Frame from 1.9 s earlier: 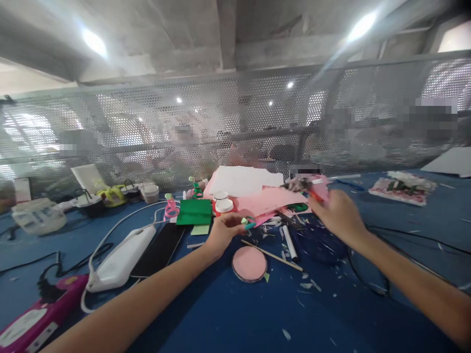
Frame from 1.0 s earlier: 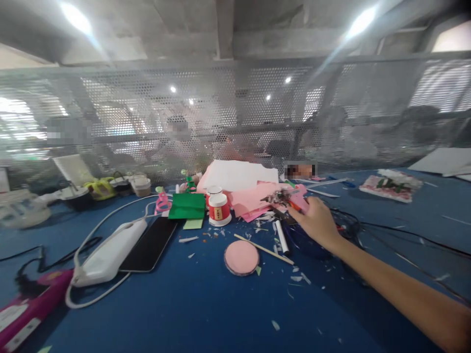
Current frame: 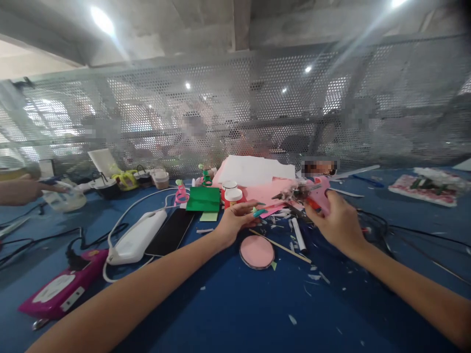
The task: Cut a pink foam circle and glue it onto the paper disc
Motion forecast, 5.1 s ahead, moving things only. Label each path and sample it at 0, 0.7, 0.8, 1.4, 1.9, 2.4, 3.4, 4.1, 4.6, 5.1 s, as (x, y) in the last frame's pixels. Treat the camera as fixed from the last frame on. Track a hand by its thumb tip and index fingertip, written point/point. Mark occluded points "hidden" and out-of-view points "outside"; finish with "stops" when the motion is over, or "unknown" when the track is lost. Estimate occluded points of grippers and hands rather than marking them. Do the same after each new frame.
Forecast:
pink hot glue gun: (312, 192) (304, 199) (304, 200) (302, 199) (302, 199) (302, 199) (371, 209) (383, 215) stops
thin wooden stick: (280, 246) (280, 246) (280, 246) (280, 246) (280, 246) (280, 246) (280, 246) (277, 243) (288, 221) (282, 216)
right hand: (306, 204)/(320, 205) (300, 212)/(308, 209) (299, 213)/(307, 209) (302, 212)/(306, 208) (303, 212)/(306, 207) (303, 211)/(307, 209) (347, 198)/(373, 197) (293, 251)/(293, 245) (289, 221)/(292, 230) (289, 220)/(287, 226)

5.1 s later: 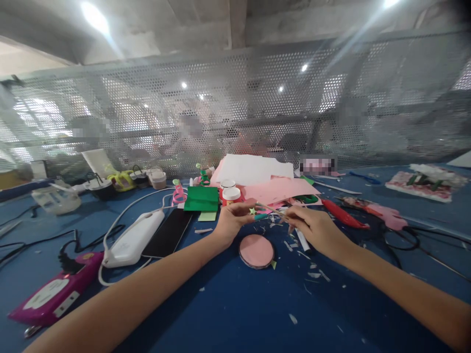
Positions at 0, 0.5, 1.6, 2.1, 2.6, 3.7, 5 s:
small light green star: (252, 211) (254, 211) (254, 213) (254, 213) (254, 214) (262, 189) hidden
thin wooden stick: (280, 215) (280, 216) (278, 217) (279, 216) (279, 217) (284, 219) (273, 225)
left hand: (260, 217)/(255, 206) (260, 219)/(256, 206) (260, 220)/(256, 208) (260, 220)/(257, 209) (260, 221)/(256, 210) (254, 208)/(248, 183) (252, 202)/(261, 196)
right hand: (288, 218)/(286, 224) (290, 218)/(286, 224) (292, 218)/(287, 225) (293, 218)/(286, 225) (291, 220)/(285, 226) (281, 220)/(280, 228) (274, 230)/(276, 240)

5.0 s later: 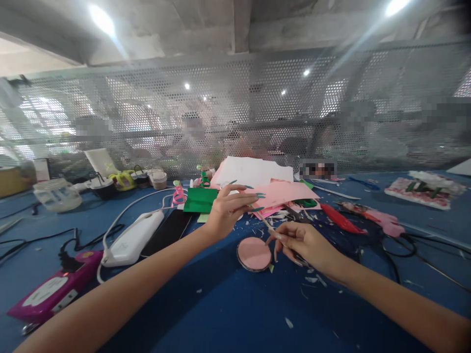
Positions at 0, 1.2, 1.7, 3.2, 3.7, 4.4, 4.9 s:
small light green star: hidden (253, 201) (251, 202) (250, 205) (250, 207) (266, 188) (256, 197)
left hand: (251, 206)/(260, 199) (256, 209)/(258, 184) (259, 209)/(256, 184) (255, 211)/(253, 208) (256, 213)/(254, 208) (260, 209)/(252, 181) (259, 205)/(260, 184)
right hand: (272, 234)/(274, 244) (271, 236)/(269, 242) (268, 240)/(269, 241) (270, 244)/(275, 244) (270, 243)/(276, 242) (275, 232)/(272, 235) (269, 243)/(267, 245)

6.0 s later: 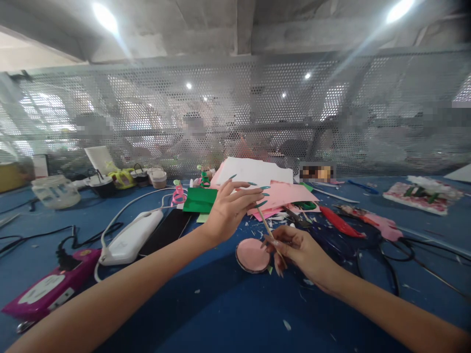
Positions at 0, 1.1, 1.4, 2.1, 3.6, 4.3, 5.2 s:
small light green star: hidden (261, 197) (274, 188) (260, 200) (262, 207) (263, 208) (262, 193)
thin wooden stick: (269, 232) (271, 233) (277, 221) (270, 227) (283, 223) (284, 224) (272, 228)
left hand: (254, 203)/(266, 198) (266, 213)/(257, 177) (270, 215)/(267, 202) (266, 206)/(260, 179) (272, 216)/(272, 214) (271, 218)/(271, 215) (268, 208)/(266, 174)
right hand: (271, 242)/(268, 244) (270, 242)/(269, 241) (275, 228)/(275, 228) (268, 236)/(269, 235) (279, 231)/(276, 231) (280, 231)/(276, 232) (269, 236)/(267, 238)

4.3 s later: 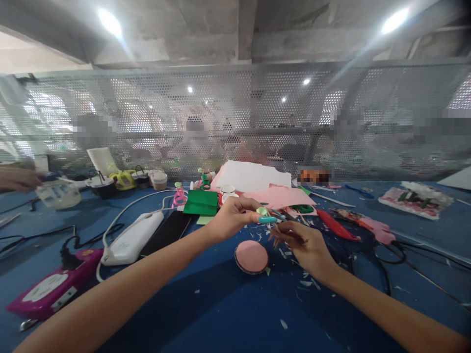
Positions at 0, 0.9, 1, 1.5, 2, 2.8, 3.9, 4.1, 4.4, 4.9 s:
small light green star: (262, 211) (262, 197) (258, 199) (257, 200) (259, 197) (257, 201) (241, 228) stops
thin wooden stick: (282, 227) (270, 230) (269, 232) (269, 233) (269, 231) (240, 228) (216, 241) stops
left hand: (270, 220)/(270, 218) (266, 211)/(265, 178) (264, 209)/(267, 181) (263, 206)/(267, 185) (272, 218)/(266, 207) (251, 218)/(250, 220) (200, 206)/(202, 192) (196, 217)/(210, 196) (204, 205)/(210, 202) (203, 205)/(207, 203)
right hand: (278, 233)/(275, 235) (267, 238)/(266, 240) (266, 240)/(265, 242) (266, 242)/(266, 243) (266, 243)/(266, 239) (262, 276)/(257, 235) (282, 231)/(281, 236) (283, 230)/(280, 230) (283, 232)/(279, 231) (307, 211)/(305, 205)

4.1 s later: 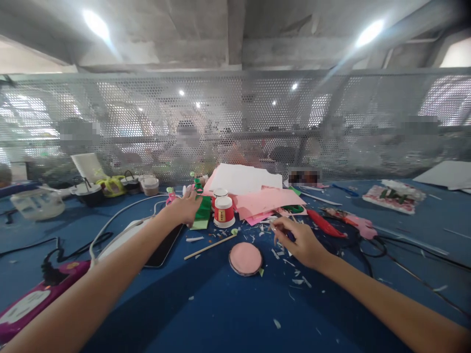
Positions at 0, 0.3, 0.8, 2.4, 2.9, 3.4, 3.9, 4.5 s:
dark green paper scrap: (294, 209) (294, 209) (294, 209) hidden hidden (285, 203) (281, 213) (283, 218)
left hand: (189, 222)/(203, 201) (197, 210)/(203, 207) (196, 211)/(200, 208) (246, 239)/(241, 224) (242, 237)/(242, 220) (237, 233)/(240, 212) (239, 249)/(243, 227) (235, 240)/(233, 227)
right hand: (275, 232)/(272, 232) (275, 233)/(271, 233) (297, 212)/(295, 206) (299, 206)/(298, 202) (289, 210)/(293, 208) (286, 206)/(289, 209) (280, 216)/(284, 215) (278, 221)/(287, 211)

